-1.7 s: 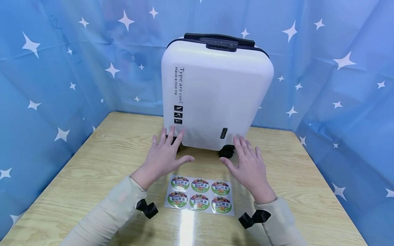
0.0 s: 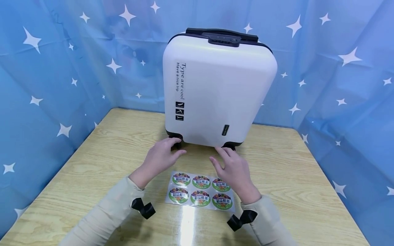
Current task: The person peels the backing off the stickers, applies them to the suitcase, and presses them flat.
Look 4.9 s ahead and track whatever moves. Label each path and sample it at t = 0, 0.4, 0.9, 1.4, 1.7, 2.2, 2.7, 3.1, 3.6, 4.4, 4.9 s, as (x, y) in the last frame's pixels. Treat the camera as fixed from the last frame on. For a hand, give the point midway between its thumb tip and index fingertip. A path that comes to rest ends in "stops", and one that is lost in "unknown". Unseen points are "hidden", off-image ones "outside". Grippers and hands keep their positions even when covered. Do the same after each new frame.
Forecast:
oval fruit-print sticker: (181, 179) (181, 179) (181, 179) (181, 179) (181, 179) (181, 179) (181, 179) (181, 179) (181, 178) (184, 175) (188, 175)
left hand: (188, 146) (187, 151) (185, 158) (183, 163) (181, 166) (180, 171) (180, 174) (179, 175) (180, 174) (184, 169) (188, 166)
right hand: (217, 153) (213, 156) (208, 160) (201, 166) (198, 169) (193, 175) (190, 179) (189, 180) (187, 181) (187, 178) (188, 172)

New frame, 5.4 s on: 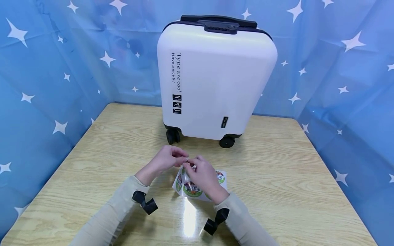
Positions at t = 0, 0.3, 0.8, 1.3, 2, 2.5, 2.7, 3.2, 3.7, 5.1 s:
white sheet of oval stickers: (199, 182) (199, 182) (198, 180) (198, 180) (201, 181) (204, 179) (205, 178) (205, 177) (206, 176) (202, 179)
oval fruit-print sticker: (188, 169) (188, 169) (189, 168) (189, 168) (189, 167) (190, 167) (190, 166) (194, 165) (199, 165) (209, 154)
left hand: (192, 158) (193, 158) (193, 159) (193, 159) (190, 159) (188, 159) (187, 159) (185, 160) (183, 160) (181, 160)
right hand: (189, 163) (191, 164) (193, 164) (194, 166) (197, 167) (200, 167) (201, 167) (206, 167) (212, 167) (223, 158)

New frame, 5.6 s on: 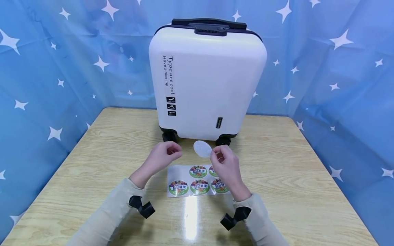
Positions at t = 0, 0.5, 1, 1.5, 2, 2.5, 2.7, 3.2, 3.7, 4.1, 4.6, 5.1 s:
oval fruit-print sticker: (203, 149) (200, 144) (196, 140) (196, 135) (196, 134) (194, 138) (194, 141) (192, 144) (191, 142) (190, 136) (192, 129) (193, 122)
left hand: (186, 152) (196, 145) (199, 140) (199, 139) (195, 139) (192, 140) (191, 143) (190, 144) (189, 141) (188, 135) (188, 129) (190, 121)
right hand: (217, 153) (214, 149) (208, 145) (200, 145) (200, 144) (208, 139) (208, 139) (205, 144) (204, 142) (204, 137) (205, 131) (208, 123)

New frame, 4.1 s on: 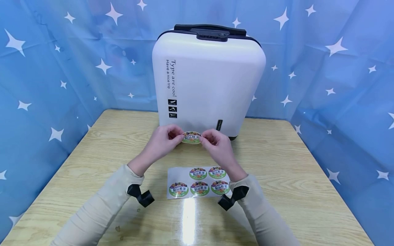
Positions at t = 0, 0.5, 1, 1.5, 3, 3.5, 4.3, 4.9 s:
oval fruit-print sticker: (191, 137) (193, 131) (195, 123) (196, 115) (192, 89) (192, 81) (190, 72) (190, 71)
left hand: (189, 136) (189, 130) (192, 122) (193, 114) (188, 86) (188, 77) (186, 67) (186, 65)
right hand: (205, 138) (207, 132) (209, 124) (210, 117) (206, 90) (206, 82) (204, 73) (203, 71)

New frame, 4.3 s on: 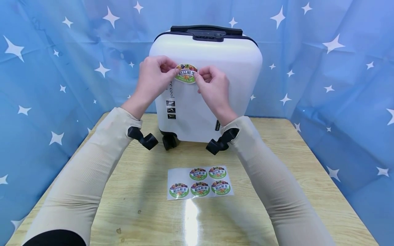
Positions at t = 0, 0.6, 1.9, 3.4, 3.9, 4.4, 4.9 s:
left hand: (183, 68) (183, 66) (181, 66) (187, 65) (182, 66) (180, 72) (180, 77)
right hand: (200, 74) (199, 72) (201, 72) (198, 71) (200, 72) (201, 75) (201, 82)

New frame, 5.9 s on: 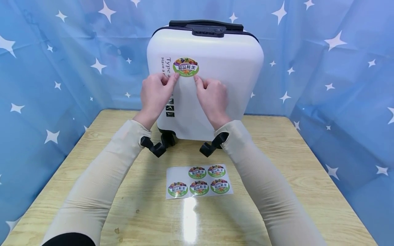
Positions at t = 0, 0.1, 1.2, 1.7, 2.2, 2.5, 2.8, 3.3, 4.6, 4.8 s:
left hand: (180, 81) (180, 82) (187, 100) (188, 110) (188, 121) (188, 128) (189, 133) (190, 142) (192, 166) (192, 169)
right hand: (202, 86) (201, 87) (205, 97) (207, 108) (208, 118) (206, 126) (206, 133) (205, 144) (201, 170) (200, 173)

